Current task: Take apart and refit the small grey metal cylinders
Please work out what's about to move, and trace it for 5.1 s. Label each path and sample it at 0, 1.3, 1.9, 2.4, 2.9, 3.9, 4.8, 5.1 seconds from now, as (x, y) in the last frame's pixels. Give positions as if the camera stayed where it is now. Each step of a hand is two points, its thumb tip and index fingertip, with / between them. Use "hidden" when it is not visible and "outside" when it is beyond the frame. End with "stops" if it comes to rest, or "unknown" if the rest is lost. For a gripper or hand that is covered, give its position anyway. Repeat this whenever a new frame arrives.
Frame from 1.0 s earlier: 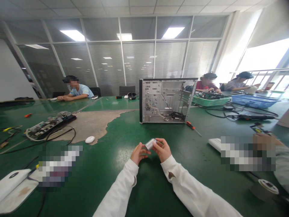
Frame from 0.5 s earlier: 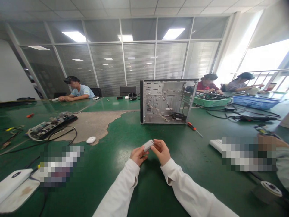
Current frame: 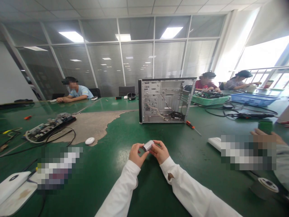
right hand: (153, 145)/(154, 143) (149, 155)/(146, 146) (148, 154)/(148, 143) (150, 151)/(151, 143) (153, 146)/(153, 145) (151, 147)/(151, 146) stops

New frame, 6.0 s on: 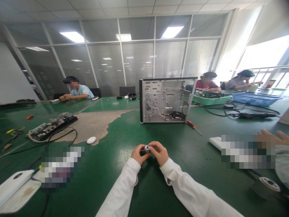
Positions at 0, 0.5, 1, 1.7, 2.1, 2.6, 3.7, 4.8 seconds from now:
small grey metal cylinder: (147, 150) (147, 150) (147, 150) (148, 151) (148, 151) (148, 151) (148, 151) (184, 153)
left hand: (149, 155)/(148, 149) (149, 155)/(148, 148) (149, 155)/(148, 148) (149, 155)/(147, 148) (140, 147)/(139, 143) (126, 142)/(128, 146) stops
right hand: (151, 148)/(149, 146) (149, 147)/(148, 142) (155, 153)/(151, 148) (172, 137)/(171, 136) (170, 137)/(170, 136) (170, 137)/(170, 136) (166, 138)/(166, 137) (184, 160)/(190, 145)

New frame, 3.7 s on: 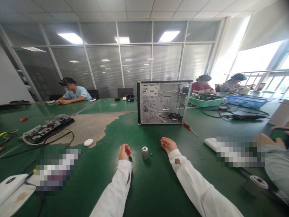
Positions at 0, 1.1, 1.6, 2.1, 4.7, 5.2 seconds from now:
small grey metal cylinder: (145, 153) (180, 154) (213, 170) (267, 197) stops
right hand: (163, 140)/(163, 139) (180, 161)/(185, 146) unknown

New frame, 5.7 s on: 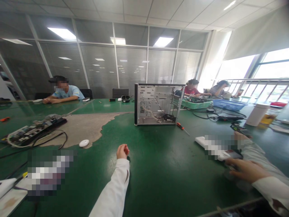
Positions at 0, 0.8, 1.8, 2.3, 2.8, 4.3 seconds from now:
small grey metal cylinder: (232, 171) (157, 154) (144, 153) (144, 153) (144, 151) (142, 152)
left hand: (125, 145)/(126, 145) (126, 144)/(127, 145) (135, 149)/(135, 147) (137, 150)/(137, 148) (146, 158)/(144, 149) (143, 156)/(140, 145)
right hand: (231, 169)/(226, 165) (157, 155)/(153, 146) (157, 136)/(154, 139) (151, 151)/(148, 145) (150, 157)/(144, 150) (144, 158)/(143, 144)

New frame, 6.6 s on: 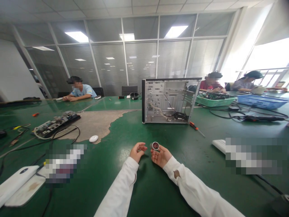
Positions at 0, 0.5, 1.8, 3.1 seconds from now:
small grey metal cylinder: (155, 147) (155, 146) (151, 147) (147, 151)
right hand: (156, 144)/(153, 147) (158, 144)/(153, 147) (152, 151)/(152, 143) (151, 149)/(149, 147)

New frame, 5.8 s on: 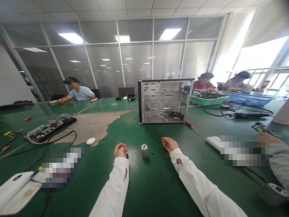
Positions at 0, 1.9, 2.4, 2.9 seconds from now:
small grey metal cylinder: (144, 151) hidden hidden (265, 190)
left hand: (124, 150)/(123, 145) (130, 149)/(131, 144) stops

